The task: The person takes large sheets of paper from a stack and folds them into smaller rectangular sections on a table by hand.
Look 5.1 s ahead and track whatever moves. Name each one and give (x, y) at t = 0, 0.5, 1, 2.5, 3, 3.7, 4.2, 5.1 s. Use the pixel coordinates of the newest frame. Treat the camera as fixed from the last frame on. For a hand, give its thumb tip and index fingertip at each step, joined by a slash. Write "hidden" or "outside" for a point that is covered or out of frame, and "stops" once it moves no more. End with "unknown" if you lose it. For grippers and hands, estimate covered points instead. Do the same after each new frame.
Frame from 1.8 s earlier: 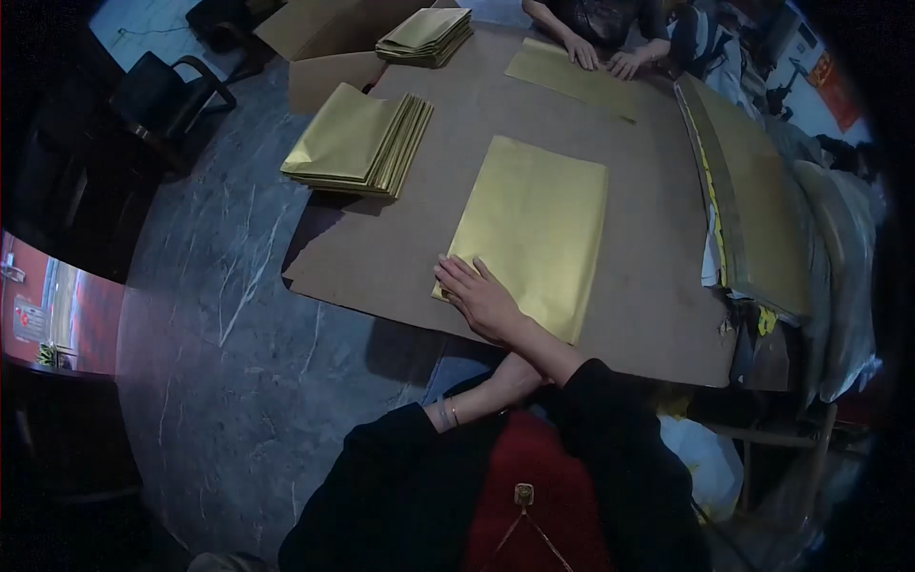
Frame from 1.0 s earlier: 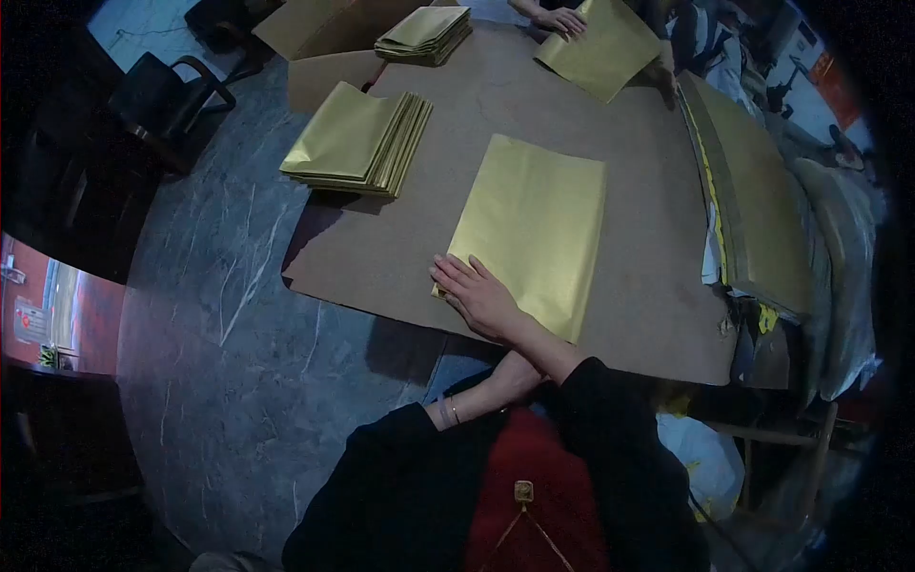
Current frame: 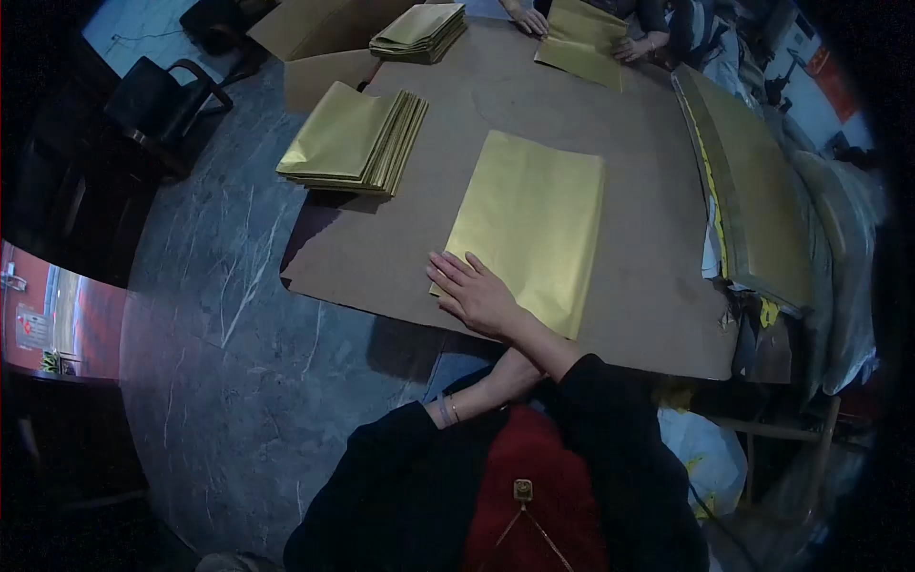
left hand: (549, 369)/(563, 344) (510, 374)/(522, 360) (455, 320)/(452, 305) (454, 312)/(450, 297) (455, 309)/(451, 295) (518, 313)/(476, 280) stops
right hand: (442, 302)/(431, 269) (441, 300)/(433, 265) (446, 299)/(434, 264) (573, 291)/(578, 263) (572, 291)/(577, 266) (572, 291)/(580, 265) (581, 262)/(592, 238) (596, 194)/(604, 176)

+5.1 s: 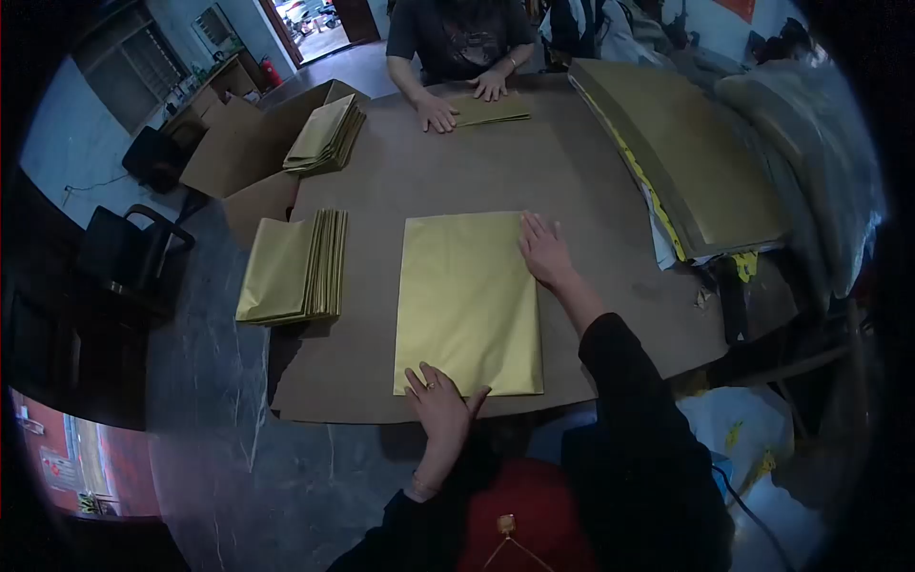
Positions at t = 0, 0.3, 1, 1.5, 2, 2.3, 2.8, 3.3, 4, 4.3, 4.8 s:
folded gold paper sheet: (467, 300) (467, 301) (467, 304) (467, 306) (466, 306) (468, 305) (468, 307) (466, 307) (467, 309) (457, 321) (484, 339)
left hand: (486, 388)/(429, 369) (485, 388)/(430, 369) (485, 385)/(430, 367) (485, 385)/(431, 367) (486, 384)/(430, 367) (468, 382)/(430, 366) (407, 382)/(408, 374) (411, 387)/(407, 378) (402, 377)/(396, 381) (379, 376)/(381, 378) (439, 396)/(435, 361)
right hand: (522, 241)/(525, 218) (522, 247)/(526, 225) (539, 376)/(539, 346) (546, 414)/(543, 381) (527, 423)/(529, 387) (507, 425)/(506, 389) (447, 426)/(442, 390) (455, 415)/(445, 384) (555, 401)/(548, 353) (540, 358)/(517, 334) (551, 392)/(527, 378)

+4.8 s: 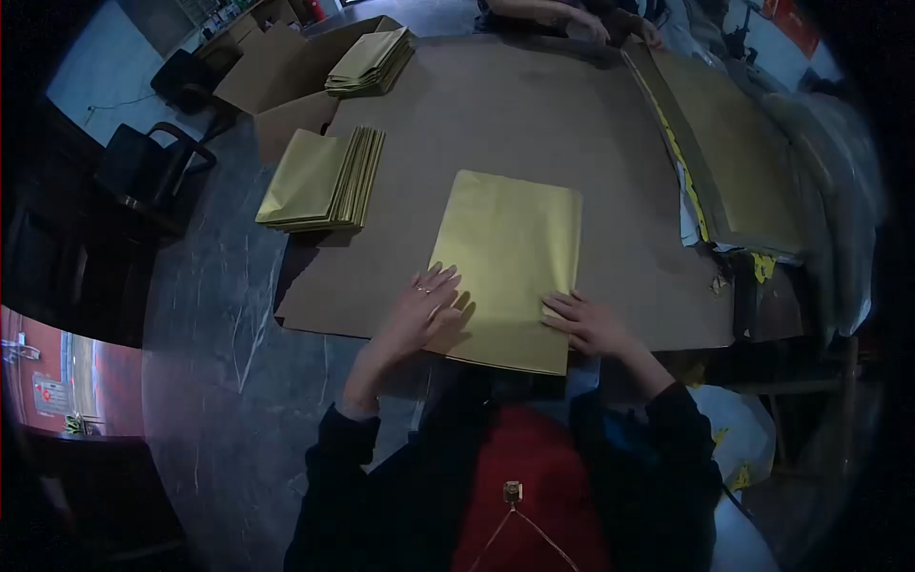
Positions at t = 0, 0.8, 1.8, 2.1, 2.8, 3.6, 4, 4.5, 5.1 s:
folded gold paper sheet: (508, 267) (514, 277) (517, 244) (516, 244) (521, 242) (515, 245) stops
left hand: (455, 314)/(457, 279) (475, 257)/(501, 280) (450, 239)/(442, 239) (450, 240)/(443, 236) (456, 243)/(444, 231) (527, 259)/(513, 225) (547, 248)/(531, 211) (554, 233)/(537, 201) (552, 227)/(540, 199)
right hand: (563, 336)/(541, 317) (575, 323)/(566, 302) (581, 250)/(588, 260) (582, 256)/(593, 250) (580, 257)/(587, 239) (573, 233)/(579, 207) stops

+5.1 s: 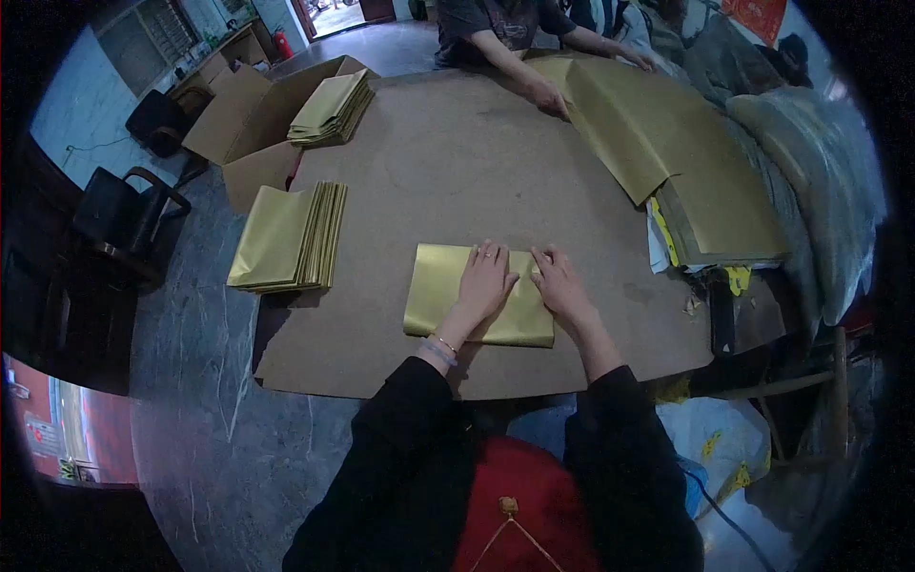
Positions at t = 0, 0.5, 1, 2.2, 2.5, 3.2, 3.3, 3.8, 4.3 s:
left hand: (517, 273)/(503, 246) (516, 275)/(504, 248) (492, 273)/(471, 245) (507, 281)/(500, 253) (502, 277)/(481, 246) (464, 272)/(446, 248) (483, 288)/(476, 264) (472, 298)/(456, 271) (442, 297)/(429, 274)

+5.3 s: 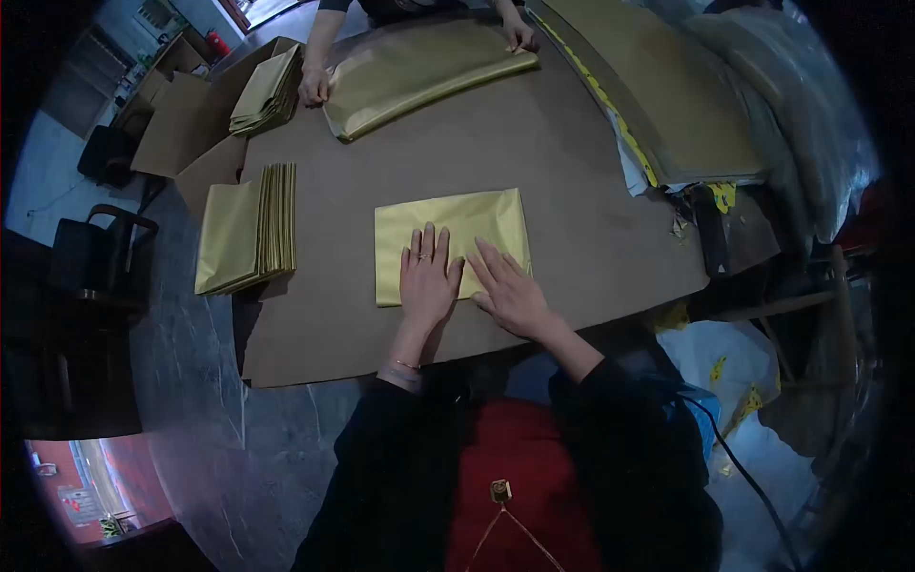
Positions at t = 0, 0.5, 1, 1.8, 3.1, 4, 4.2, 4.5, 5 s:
left hand: (459, 260)/(443, 230) (489, 287)/(471, 240) (487, 286)/(471, 242) (471, 288)/(463, 245) (505, 220)/(502, 192) (402, 227)/(367, 210) (405, 252)/(374, 232) (367, 259)/(332, 248) (475, 290)/(475, 285)
right hand: (475, 296)/(475, 255) (540, 283)/(542, 283) (529, 283)/(541, 286) (492, 309)/(489, 272) (503, 222)/(510, 192) (513, 226)/(515, 192) (512, 226)/(514, 193) unknown

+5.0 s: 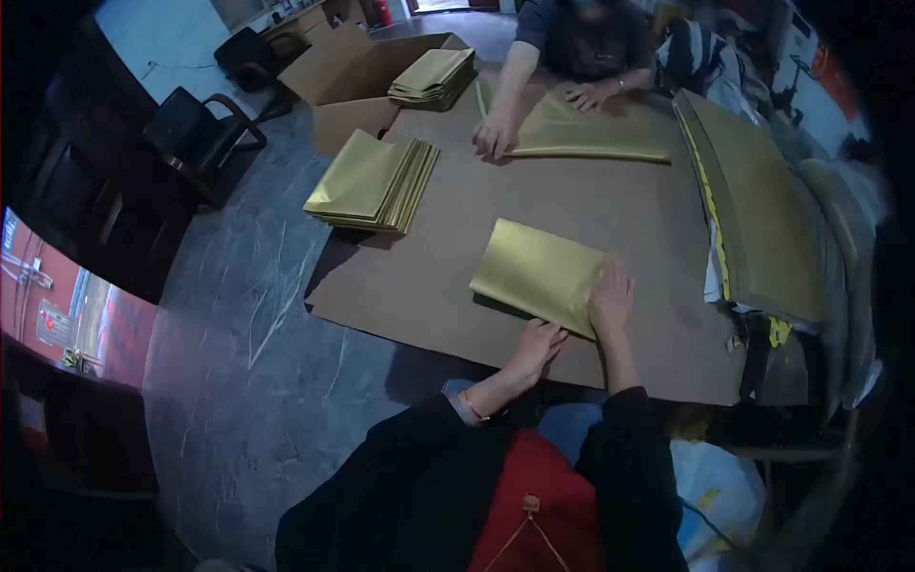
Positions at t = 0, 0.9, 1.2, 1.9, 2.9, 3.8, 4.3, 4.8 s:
folded gold paper sheet: (542, 277) (356, 179) (360, 176) stops
left hand: (558, 321)/(557, 318) (322, 176)/(320, 175) (324, 176)/(322, 175) (573, 267)/(577, 237) (590, 269)/(590, 242) stops
right hand: (600, 278)/(610, 254) (609, 278)/(613, 265) (607, 280)/(612, 267) (621, 279)/(621, 270) (754, 291)/(753, 280) (764, 278)/(767, 286) stops

